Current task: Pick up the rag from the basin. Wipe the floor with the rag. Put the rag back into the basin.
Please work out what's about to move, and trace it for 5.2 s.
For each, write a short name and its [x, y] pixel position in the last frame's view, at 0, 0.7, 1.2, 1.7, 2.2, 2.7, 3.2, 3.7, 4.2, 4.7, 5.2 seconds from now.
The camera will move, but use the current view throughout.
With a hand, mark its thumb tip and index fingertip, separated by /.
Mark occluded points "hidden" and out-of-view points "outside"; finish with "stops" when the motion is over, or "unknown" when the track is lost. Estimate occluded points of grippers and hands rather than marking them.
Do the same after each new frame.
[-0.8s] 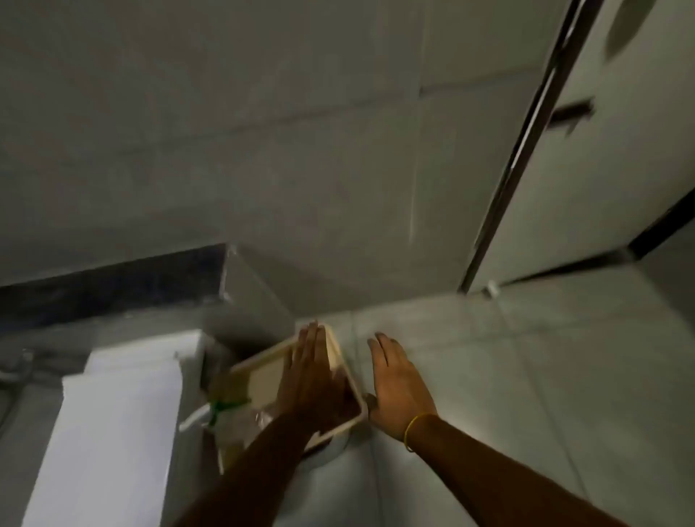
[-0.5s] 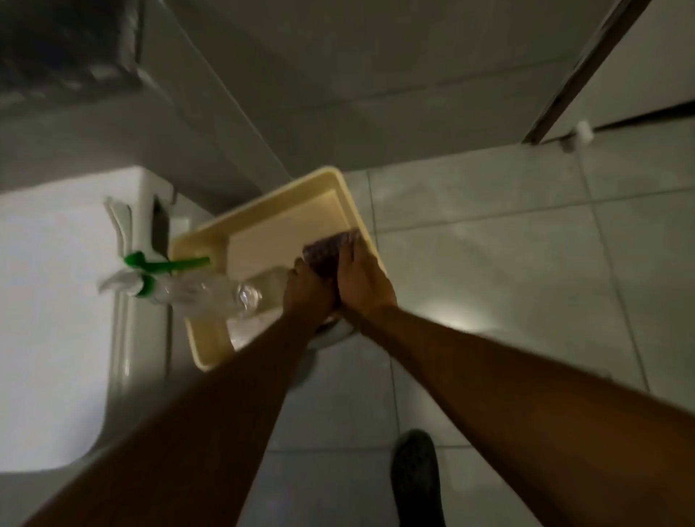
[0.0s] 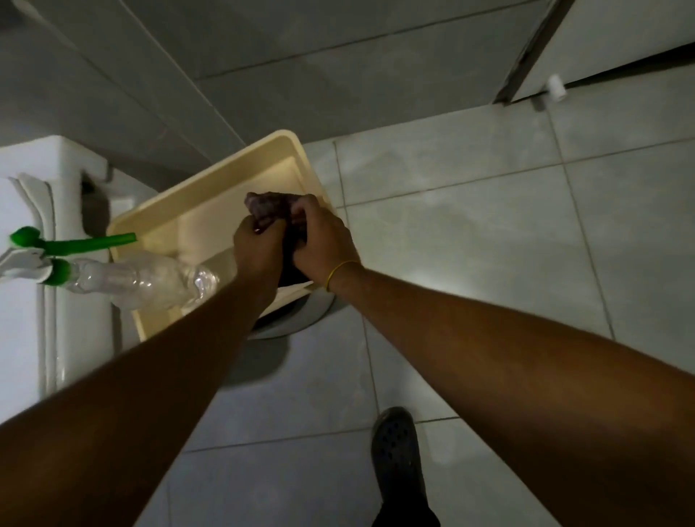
red checkered rag: [285, 234] [566, 388] [554, 358] [597, 400] [539, 410] [573, 343] [614, 365] [567, 385] [533, 393] [547, 391] [482, 240]
left hand: [282, 225]/[282, 218] [550, 391]/[554, 379] [495, 395]/[488, 363] [495, 395]/[488, 362] [495, 397]/[486, 363] [497, 401]/[487, 363] [497, 401]/[485, 363] [497, 403]/[486, 364] [505, 395]/[500, 373] [538, 377]/[526, 372] [460, 245]/[452, 225]
right hand: [293, 244]/[295, 216] [564, 398]/[576, 379] [519, 354]/[547, 334] [574, 390]/[601, 376] [517, 418]/[529, 393] [542, 343]/[568, 327] [589, 361]/[615, 347] [548, 383]/[563, 359] [522, 406]/[537, 381] [550, 378]/[545, 377] [495, 245]/[512, 164]

